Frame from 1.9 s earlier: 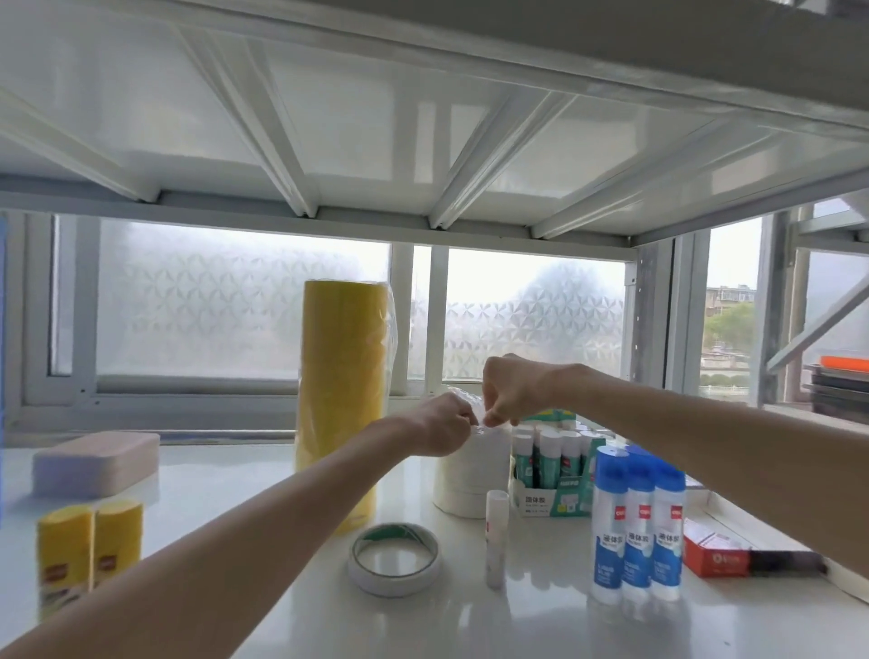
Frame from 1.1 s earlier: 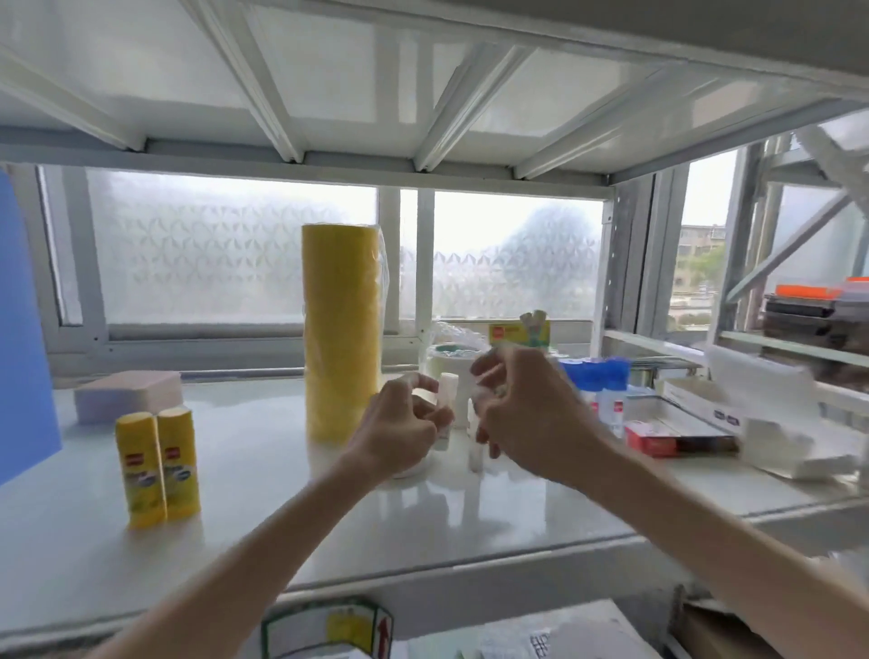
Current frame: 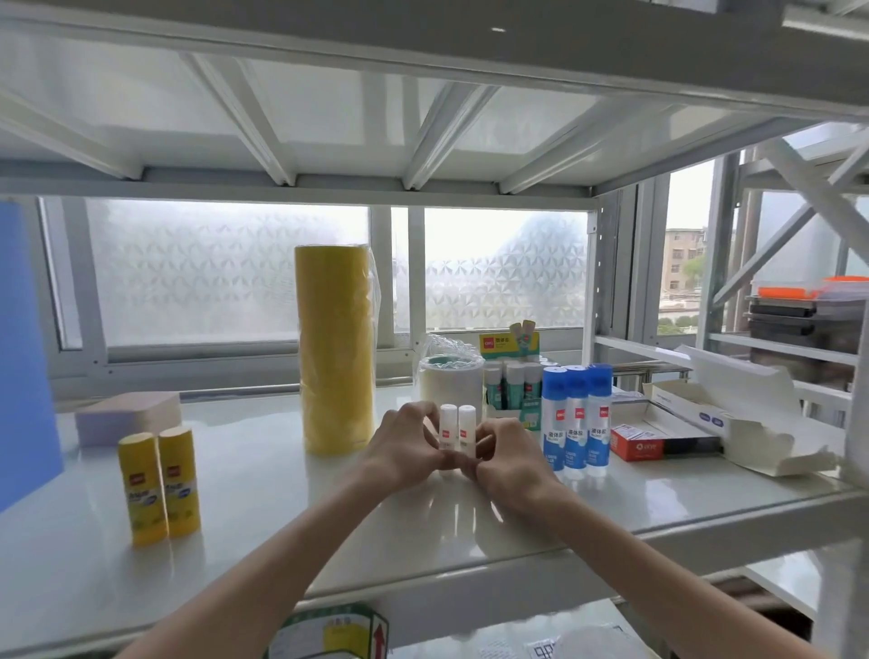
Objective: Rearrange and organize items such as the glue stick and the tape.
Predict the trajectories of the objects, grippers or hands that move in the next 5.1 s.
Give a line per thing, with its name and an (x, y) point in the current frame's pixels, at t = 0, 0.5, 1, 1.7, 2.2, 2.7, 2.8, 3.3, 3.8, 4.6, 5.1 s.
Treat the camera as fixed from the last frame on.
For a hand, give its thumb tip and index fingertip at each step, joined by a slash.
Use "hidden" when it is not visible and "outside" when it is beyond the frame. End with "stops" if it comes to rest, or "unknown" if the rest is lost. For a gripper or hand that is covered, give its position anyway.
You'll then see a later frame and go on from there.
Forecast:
tall stack of yellow tape: (335, 349) (335, 349) (335, 349) (335, 349) (330, 351) (164, 360) (154, 361) (100, 371) stops
pair of yellow glue sticks: (160, 486) (160, 486) (160, 486) (160, 486) (160, 486) (160, 486) (160, 486) (160, 486) (159, 488) (228, 416) (227, 419)
left hand: (472, 464)/(451, 438) (476, 465)/(460, 445) (416, 482)/(405, 458) (310, 410)/(331, 396) (71, 468)/(80, 449) (166, 432)/(144, 409) (160, 419)/(141, 403) (76, 440)/(57, 408) (155, 528)/(132, 501) (219, 435)/(214, 438) (222, 454)/(205, 453)
right hand: (448, 458)/(459, 444) (463, 460)/(463, 436) (481, 479)/(483, 431) (421, 367)/(412, 341) (289, 373)/(362, 344) (151, 413)/(187, 378) (170, 431)/(184, 415) (142, 445)/(154, 424) (193, 537)/(206, 489) (236, 432)/(243, 438) (264, 425)/(270, 421)

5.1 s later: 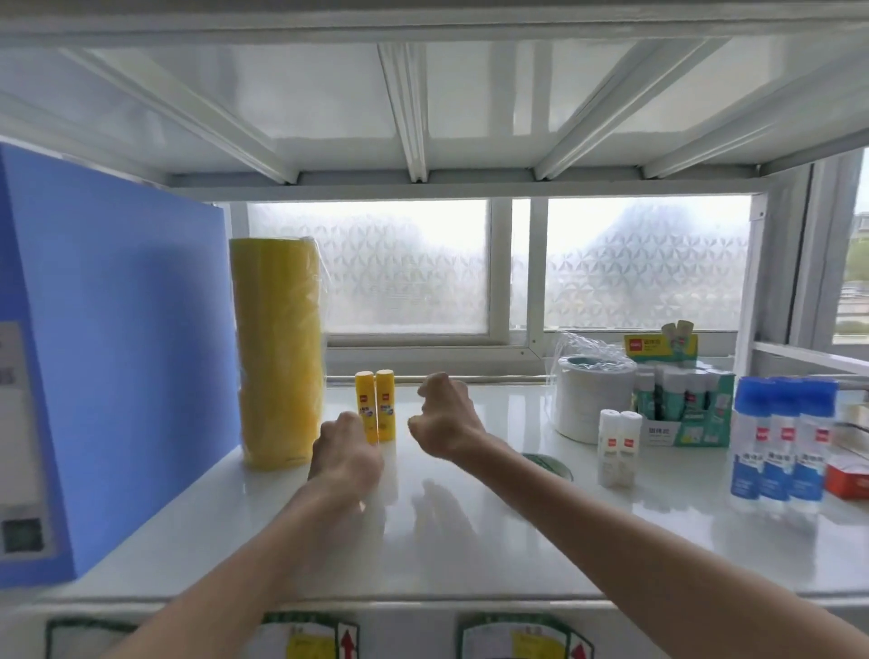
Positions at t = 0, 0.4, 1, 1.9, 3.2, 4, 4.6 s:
small white glue stick: (608, 447) (608, 447) (608, 447) (608, 447) (512, 390) (511, 400) (511, 400)
small white glue stick: (629, 448) (629, 448) (629, 448) (629, 448) (525, 391) (522, 401) (522, 401)
wrapped stack of white tape: (592, 398) (591, 400) (455, 401) (443, 397) stops
thin white tape roll: (547, 470) (552, 480) (446, 470) (434, 469) stops
left hand: (378, 439)/(365, 437) (576, 485)/(562, 470) (455, 476)/(445, 490) (560, 479)/(538, 434) (523, 413)/(508, 409) (656, 437)/(637, 449) (652, 408)/(652, 418)
right hand: (418, 416)/(423, 412) (580, 365)/(583, 360) (459, 390)/(463, 380) (558, 307)/(534, 282) (523, 416)/(537, 422) outside (727, 372)/(723, 376)

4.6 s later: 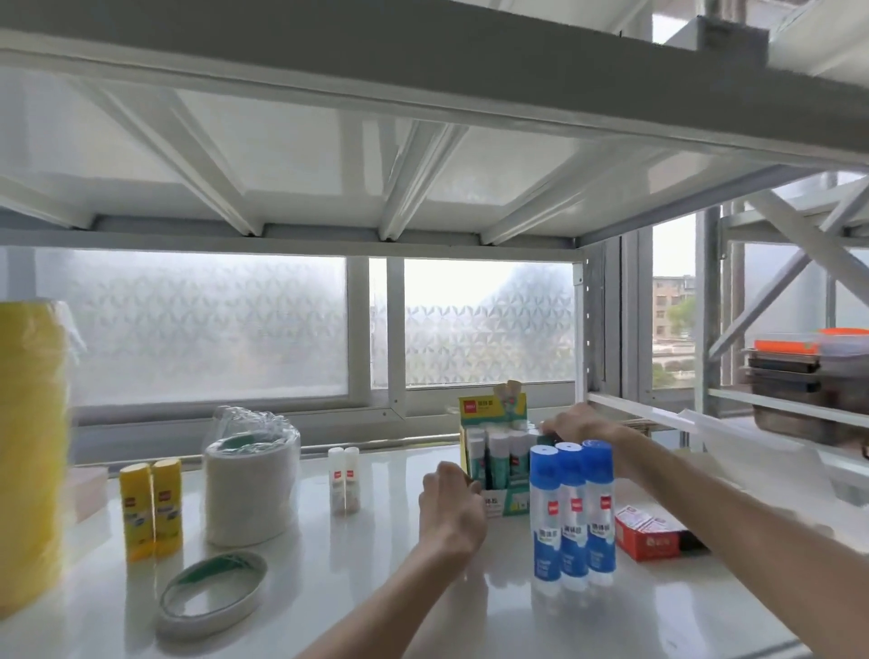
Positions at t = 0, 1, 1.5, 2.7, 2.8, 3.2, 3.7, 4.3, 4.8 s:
green glue stick display box: (500, 458) (431, 462) stops
three blue-capped glue bottles: (572, 515) (572, 515) (572, 515) (530, 452) (525, 449) (515, 442) (515, 443) (514, 442) (511, 449)
left hand: (476, 478)/(478, 489) (406, 485)/(413, 494) (587, 579)/(526, 533) (525, 484)/(512, 471) (522, 479)/(508, 468) (517, 481)/(499, 466) (517, 483)/(490, 465) (517, 485)/(494, 468) (469, 525)/(457, 500)
right hand: (544, 433)/(544, 436) (475, 450)/(469, 465) (636, 528)/(610, 497) (549, 478)/(562, 481) (542, 473)/(556, 478) (528, 467)/(536, 469) (537, 476)/(544, 473) (533, 473)/(543, 477) (495, 497)/(483, 492)

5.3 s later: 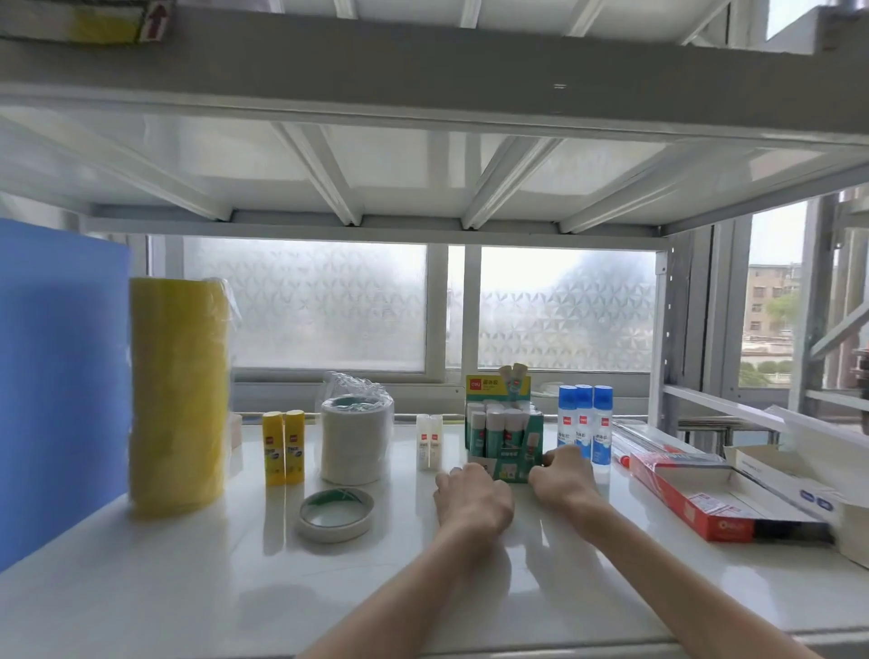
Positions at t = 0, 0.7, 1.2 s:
left hand: (484, 485)/(475, 482) (312, 523)/(296, 539) (326, 527)/(317, 531)
right hand: (537, 471)/(534, 470) (355, 528)/(352, 498) (351, 526)/(355, 523)

